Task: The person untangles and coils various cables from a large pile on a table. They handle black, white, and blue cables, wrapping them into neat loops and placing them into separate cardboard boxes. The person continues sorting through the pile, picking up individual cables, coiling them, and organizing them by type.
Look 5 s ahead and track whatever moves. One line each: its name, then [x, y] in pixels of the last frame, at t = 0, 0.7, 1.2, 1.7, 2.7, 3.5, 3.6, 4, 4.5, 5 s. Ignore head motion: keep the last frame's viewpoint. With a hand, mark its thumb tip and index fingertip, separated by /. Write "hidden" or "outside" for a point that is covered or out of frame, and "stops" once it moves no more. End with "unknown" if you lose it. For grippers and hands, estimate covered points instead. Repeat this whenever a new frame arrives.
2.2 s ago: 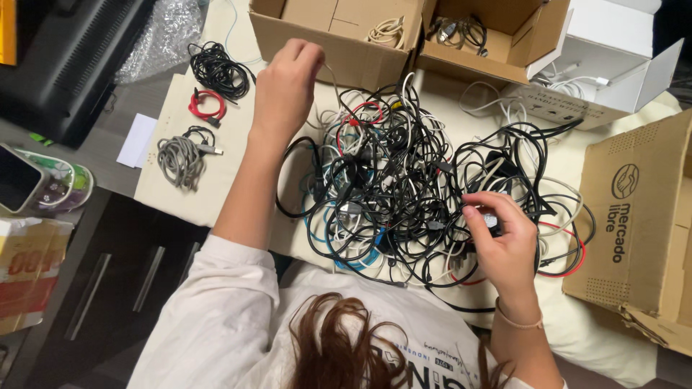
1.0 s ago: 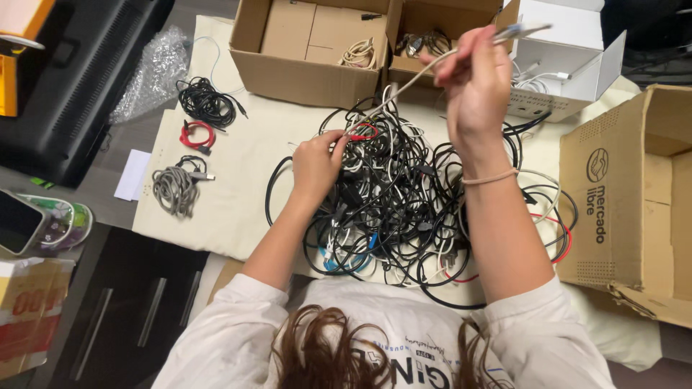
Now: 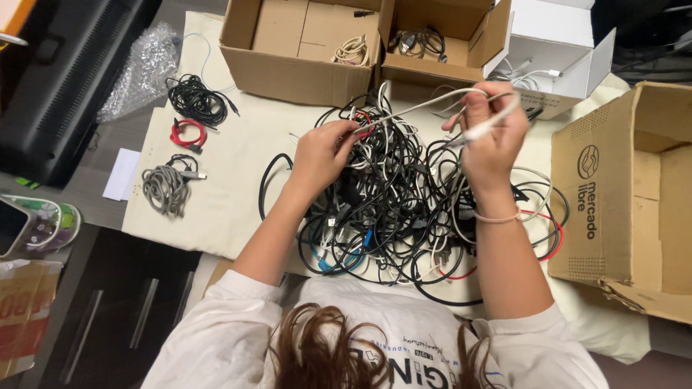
white USB cable: [460, 99] [402, 121] [490, 125] [557, 107] [428, 133] [394, 110] [391, 107] [401, 106] [395, 131] [412, 136]
blue USB cable: [290, 182] [290, 182] [290, 182] [290, 182] [290, 182] [290, 182] [290, 182] [290, 182] [333, 148] [334, 160]
left hand: [357, 136]/[362, 128] [378, 144]/[377, 146] [363, 153]/[366, 142] [368, 154]/[368, 148] [320, 104]/[324, 99] [348, 133]/[349, 127] [353, 141]/[353, 133] [350, 156]/[353, 148] [326, 112]/[326, 118] [333, 124]/[333, 130]
right hand: [468, 94]/[457, 100] [380, 138]/[376, 137] [490, 110]/[461, 123] [584, 88]/[548, 103] [411, 129]/[394, 129] [348, 102]/[346, 110] [346, 105]/[346, 110] [370, 85]/[361, 99] [358, 126]/[350, 137] [401, 126]/[387, 140]

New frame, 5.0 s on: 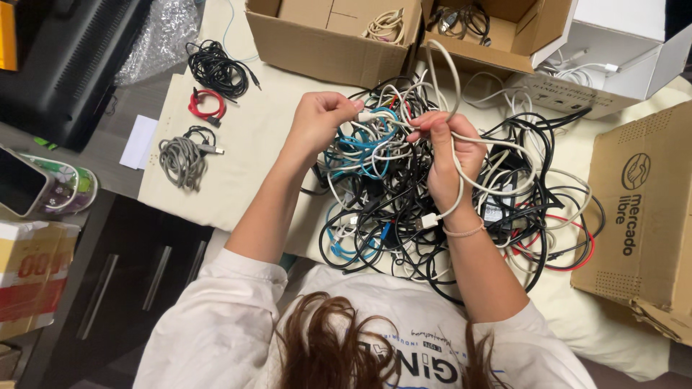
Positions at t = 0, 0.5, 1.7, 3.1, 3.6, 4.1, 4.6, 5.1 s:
white USB cable: [449, 128] [469, 107] [586, 110] [510, 165] [479, 172] [482, 166] [479, 213] [439, 152]
blue USB cable: [359, 146] [372, 140] [332, 144] [334, 153] stops
left hand: [361, 107]/[361, 114] [360, 116]/[375, 98] [314, 108]/[320, 69] [469, 207]/[475, 213] [474, 151]/[484, 152] [445, 166]/[454, 196] [475, 197]/[445, 226] [435, 121]/[441, 149]
right hand: [441, 118]/[423, 131] [464, 91]/[446, 100] [630, 95]/[605, 107] [502, 204]/[484, 158] [452, 207]/[457, 208] [477, 188]/[478, 207] [482, 205]/[497, 205] [457, 198]/[465, 209]

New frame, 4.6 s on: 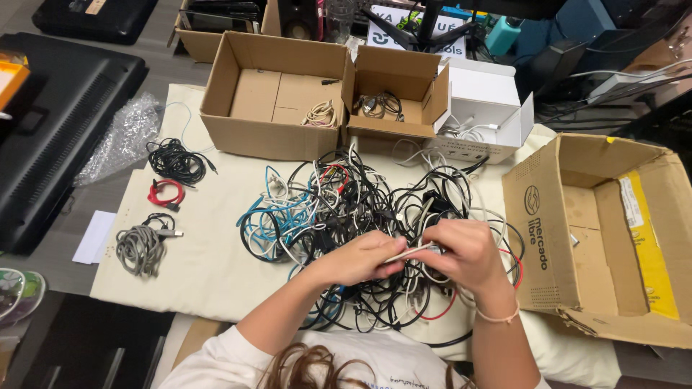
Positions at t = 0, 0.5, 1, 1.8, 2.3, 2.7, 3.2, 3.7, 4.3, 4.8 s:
white USB cable: [409, 252] [369, 206] [388, 234] [382, 230] [375, 220] [362, 193] [383, 217] [389, 242] [395, 240] [397, 236]
left hand: [402, 239]/[385, 267] [356, 183]/[366, 204] [396, 240]/[367, 252] [397, 238]/[386, 255] [354, 202]/[339, 235] [331, 171]/[333, 202] [388, 203]/[389, 227] [398, 237]/[392, 264] [395, 224]/[393, 231] [394, 220]/[391, 222]
right hand: [409, 244]/[421, 243] [395, 243]/[405, 252] [444, 247]/[437, 247] [415, 256]/[406, 259] [403, 242]/[393, 233] [394, 256]/[381, 247] [397, 257]/[387, 256] [394, 246]/[397, 215] [407, 229]/[422, 218] [395, 238]/[402, 213]

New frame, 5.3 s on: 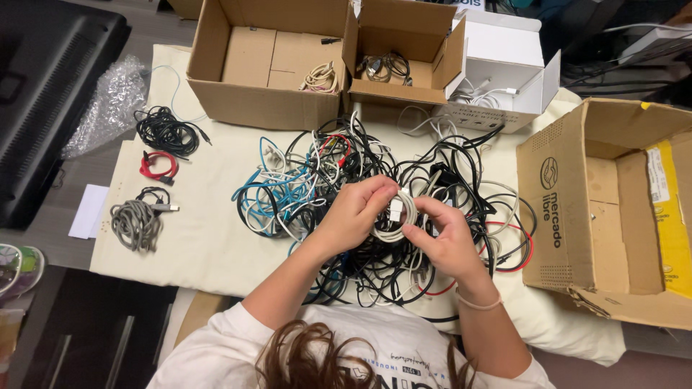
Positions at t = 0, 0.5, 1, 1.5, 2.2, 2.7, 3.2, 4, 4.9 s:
white USB cable: [395, 216] [400, 219] [413, 211] [396, 204] [300, 62] [321, 37] [327, 47] stops
blue USB cable: [275, 194] [275, 194] [275, 194] [275, 194] [275, 194] [275, 194] [275, 194] [267, 182] [474, 90]
left hand: [394, 187]/[400, 196] [397, 189]/[396, 183] [408, 207]/[410, 192] [387, 189]/[388, 174] [295, 66]/[283, 59] [324, 47]/[314, 45] [312, 39]/[294, 25] [277, 154]/[285, 149] [328, 162]/[298, 129]
right hand: [403, 227]/[400, 209] [410, 211]/[413, 204] [441, 186]/[440, 180] [410, 188]/[424, 155] [421, 190]/[419, 169] [438, 201]/[431, 186] [429, 197]/[421, 184] [400, 211]/[396, 189] [599, 103]/[576, 108]

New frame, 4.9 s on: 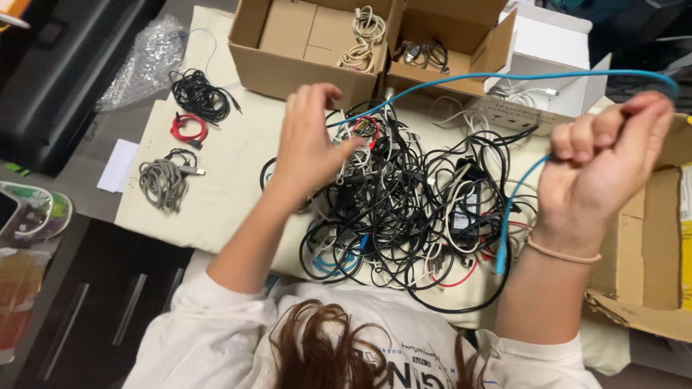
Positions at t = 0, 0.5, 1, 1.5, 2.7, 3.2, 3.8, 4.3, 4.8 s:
blue USB cable: [530, 78] [508, 110] [428, 136] [459, 188] [478, 221] [456, 158] [435, 177] [452, 237] [419, 115]
left hand: [364, 140]/[340, 102] [458, 235]/[474, 239] [408, 132]/[426, 120] [459, 170]/[452, 192] [481, 222]/[440, 242] [485, 187]/[502, 198] [470, 186]/[426, 210] [461, 229]/[425, 263] [444, 107]/[455, 124]
right hand: [658, 102]/[633, 106] [546, 121]/[580, 109] [448, 182]/[453, 178] [471, 202]/[472, 199] [503, 191]/[485, 184] [425, 220]/[420, 210] [439, 227]/[446, 232] [468, 203]/[453, 231] [419, 182]/[413, 183]

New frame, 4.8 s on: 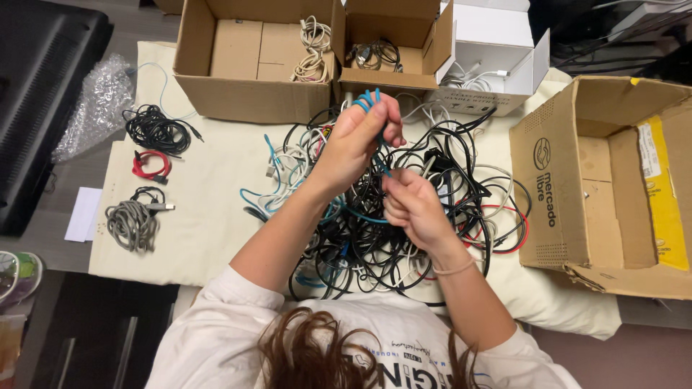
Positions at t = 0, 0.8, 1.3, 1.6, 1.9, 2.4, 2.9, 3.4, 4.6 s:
blue USB cable: [371, 119] [423, 192] [372, 133] [403, 174] [412, 188] [385, 156] [406, 176] [389, 175] [375, 169]
left hand: [390, 109]/[406, 123] [415, 198]/[384, 228] [390, 129]/[405, 134] [420, 183]/[413, 202] [424, 202]/[419, 221] [392, 149]/[394, 173] [398, 161]/[363, 203] [411, 178]/[370, 211] [371, 144]/[374, 165]
right hand: [386, 182]/[380, 185] [470, 161]/[466, 166] [408, 205]/[401, 180] [419, 204]/[416, 200] [432, 190]/[441, 185] [465, 166]/[456, 167] [408, 180]/[396, 174] [402, 182]/[398, 180] [405, 234]/[383, 212]

